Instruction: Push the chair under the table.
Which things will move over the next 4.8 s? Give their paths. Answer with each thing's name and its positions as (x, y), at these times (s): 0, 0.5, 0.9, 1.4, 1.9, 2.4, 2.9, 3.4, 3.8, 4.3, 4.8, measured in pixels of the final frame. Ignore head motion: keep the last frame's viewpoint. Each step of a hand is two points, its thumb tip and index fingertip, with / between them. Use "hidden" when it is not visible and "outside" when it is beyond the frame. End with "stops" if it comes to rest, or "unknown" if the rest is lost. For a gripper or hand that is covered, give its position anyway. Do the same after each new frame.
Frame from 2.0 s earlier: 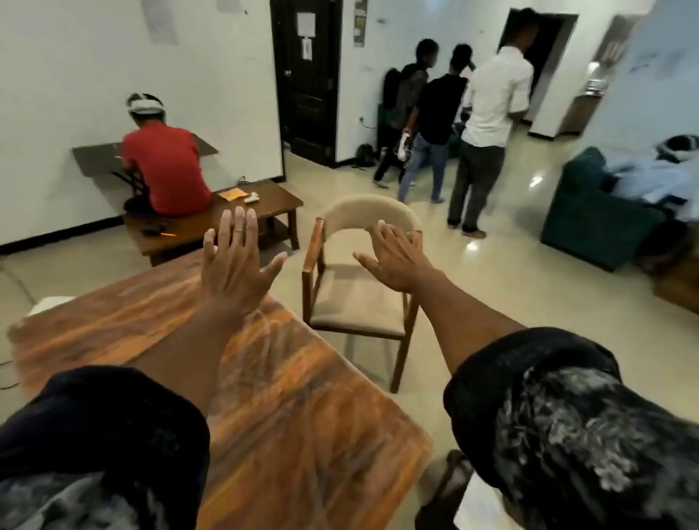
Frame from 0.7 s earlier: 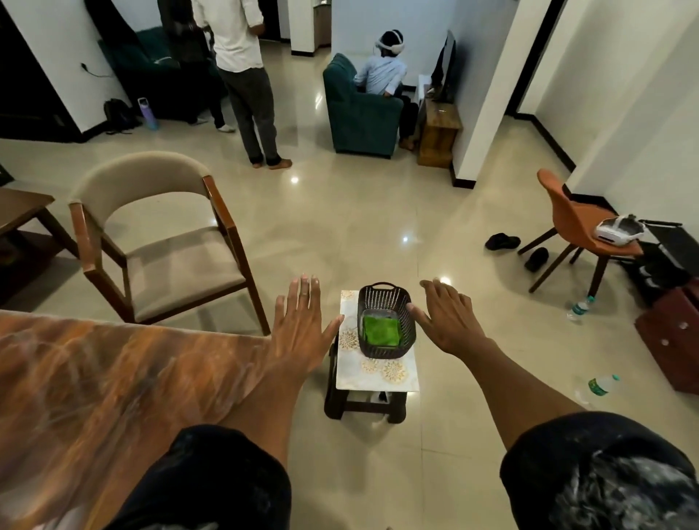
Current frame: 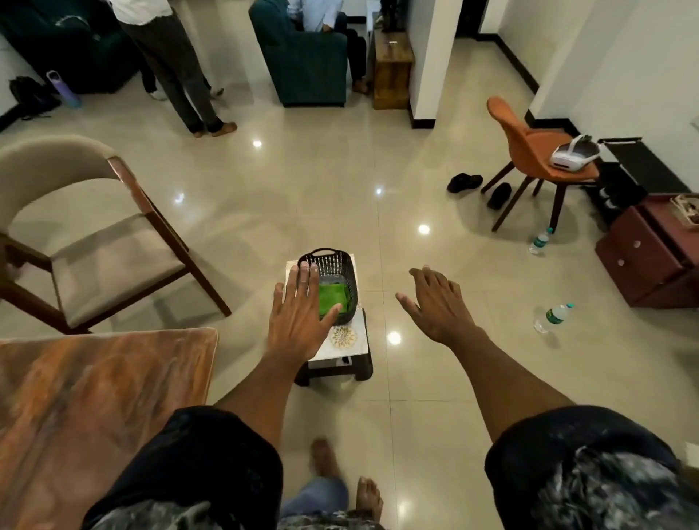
left hand: (337, 302)/(310, 266) (371, 246)/(348, 219) (386, 224)/(363, 200) (392, 179)/(365, 167) (377, 168)/(351, 162) (351, 124)/(328, 125) (322, 114)/(299, 117) (297, 112)/(270, 112) (251, 102)/(223, 118) (206, 109)/(178, 122) (162, 110)/(137, 130)
right hand: (401, 293)/(414, 274) (396, 245)/(408, 232) (417, 225)/(427, 216) (429, 178)/(432, 171) (415, 151)/(415, 149) (388, 103)/(389, 104) (356, 89)/(355, 97) (321, 89)/(319, 100) (272, 95)/(270, 106) (223, 105)/(217, 111) (168, 98)/(162, 111)

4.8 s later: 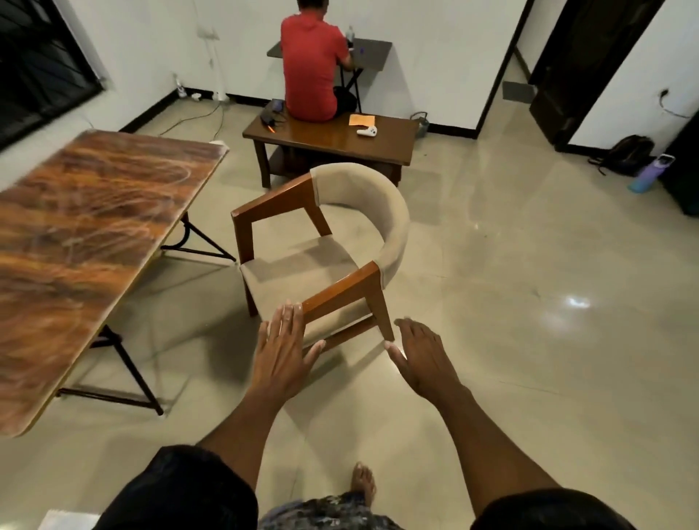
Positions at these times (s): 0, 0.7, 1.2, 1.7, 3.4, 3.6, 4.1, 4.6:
wooden armchair with beige upholstery: (315, 266) (315, 266) (315, 266) (315, 266) (286, 304) stops
left hand: (323, 341)/(297, 305) (331, 277)/(305, 265) (316, 257)/(286, 252) (311, 233)/(275, 238) (321, 293)/(288, 304) (323, 277)/(288, 296) (363, 281)/(326, 267) (354, 277)/(334, 272)
right hand: (388, 341)/(395, 327) (386, 266)/(390, 260) (375, 210)/(378, 202) (379, 187)/(381, 174) (354, 242)/(372, 245) (351, 223)/(364, 232) (363, 222)/(327, 223) (360, 229)/(344, 227)

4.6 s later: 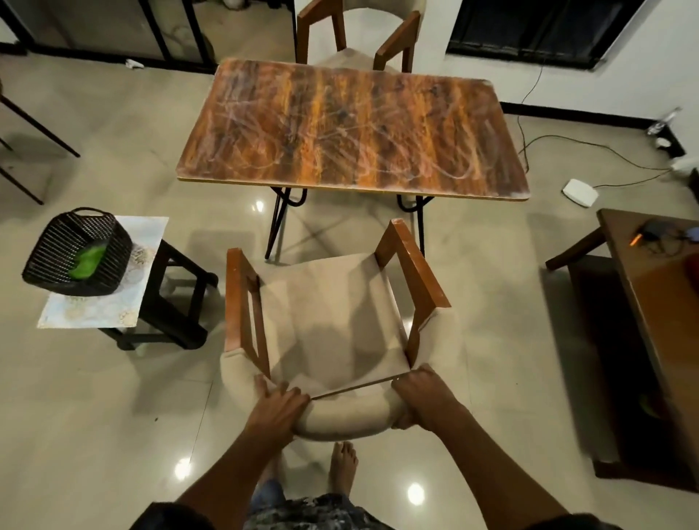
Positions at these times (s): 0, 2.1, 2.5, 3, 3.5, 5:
wooden armchair with beige upholstery: (335, 330) (344, 317) (344, 319) (343, 319) (345, 297) (341, 276)
left hand: (299, 421)/(311, 388) (267, 336)/(235, 312) (335, 394)/(300, 331) (323, 426)/(300, 347) (323, 379)/(305, 303) (307, 337)/(291, 283)
right hand: (397, 420)/(401, 390) (431, 326)/(462, 310) (384, 411)/(402, 355) (381, 432)/(392, 373) (386, 383)/(392, 326) (373, 339)/(387, 300)

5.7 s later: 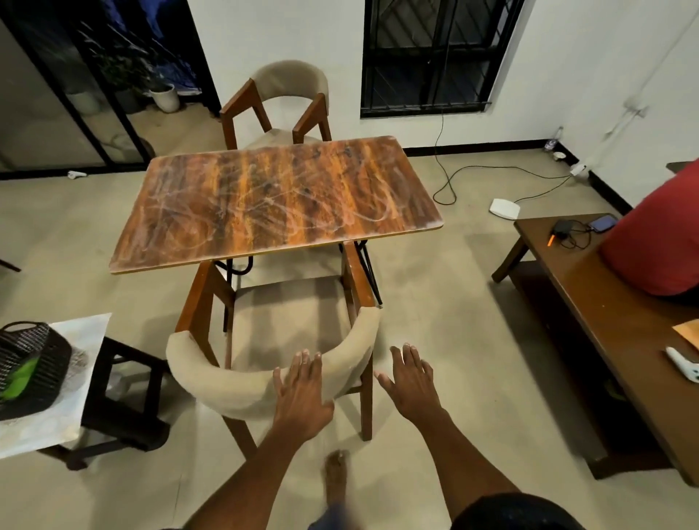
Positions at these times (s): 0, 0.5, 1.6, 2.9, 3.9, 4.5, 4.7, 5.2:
left hand: (330, 406)/(316, 360) (373, 336)/(351, 309) (438, 248)/(418, 234) (446, 169)/(425, 171) (427, 129)/(409, 128) (416, 116)/(400, 114) (410, 113)/(394, 113) (400, 110)/(384, 114)
right hand: (382, 364)/(395, 351) (415, 316)/(430, 306) (496, 242)/(502, 240) (476, 162)/(475, 161) (447, 125)/(444, 125) (430, 109)/(425, 110) (426, 96)/(421, 103) (419, 89)/(414, 93)

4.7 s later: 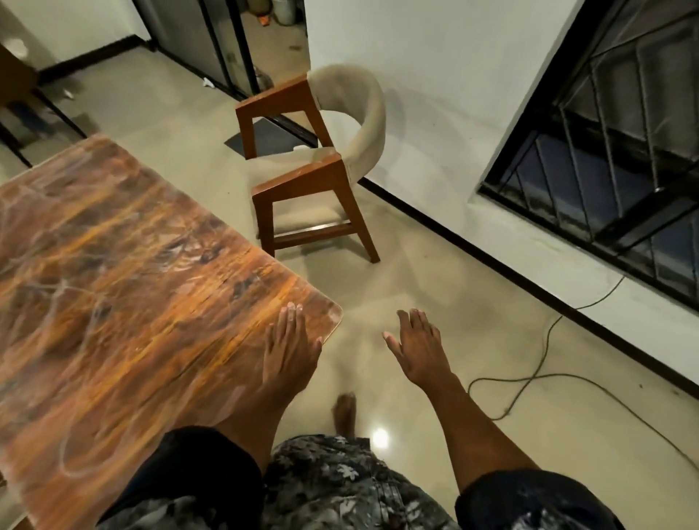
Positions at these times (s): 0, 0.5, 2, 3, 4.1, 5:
left hand: (319, 336)/(298, 308) (338, 301)/(320, 280) (360, 207)/(335, 193) (346, 146)/(319, 135) (376, 127)/(348, 132) (347, 110)/(323, 119)
right hand: (387, 329)/(403, 316) (413, 292)/(427, 280) (426, 180)/(421, 190) (395, 109)/(392, 112) (398, 98)/(393, 95) (355, 68)/(344, 62)

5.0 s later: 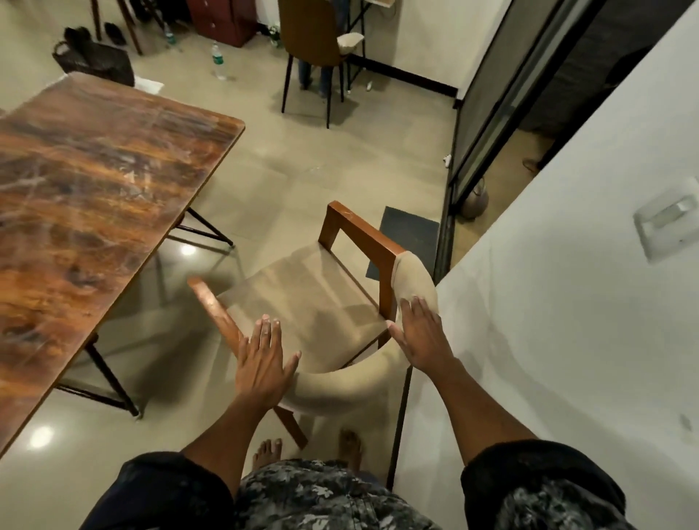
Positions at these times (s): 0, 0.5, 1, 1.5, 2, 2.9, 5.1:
wooden armchair with beige upholstery: (311, 311) (311, 311) (311, 311) (316, 316) (317, 315) (281, 311) (285, 292)
left hand: (297, 347)/(272, 317) (299, 368)/(262, 349) (314, 357)/(272, 343) (311, 368)/(271, 346) (308, 364)/(278, 357) (307, 351)/(272, 367) (359, 288)/(306, 304)
right hand: (389, 321)/(402, 297) (395, 310)/(398, 290) (406, 297)/(406, 278) (399, 276)/(399, 246) (402, 274)/(405, 252) (347, 233)/(345, 220) (383, 273)/(350, 262)

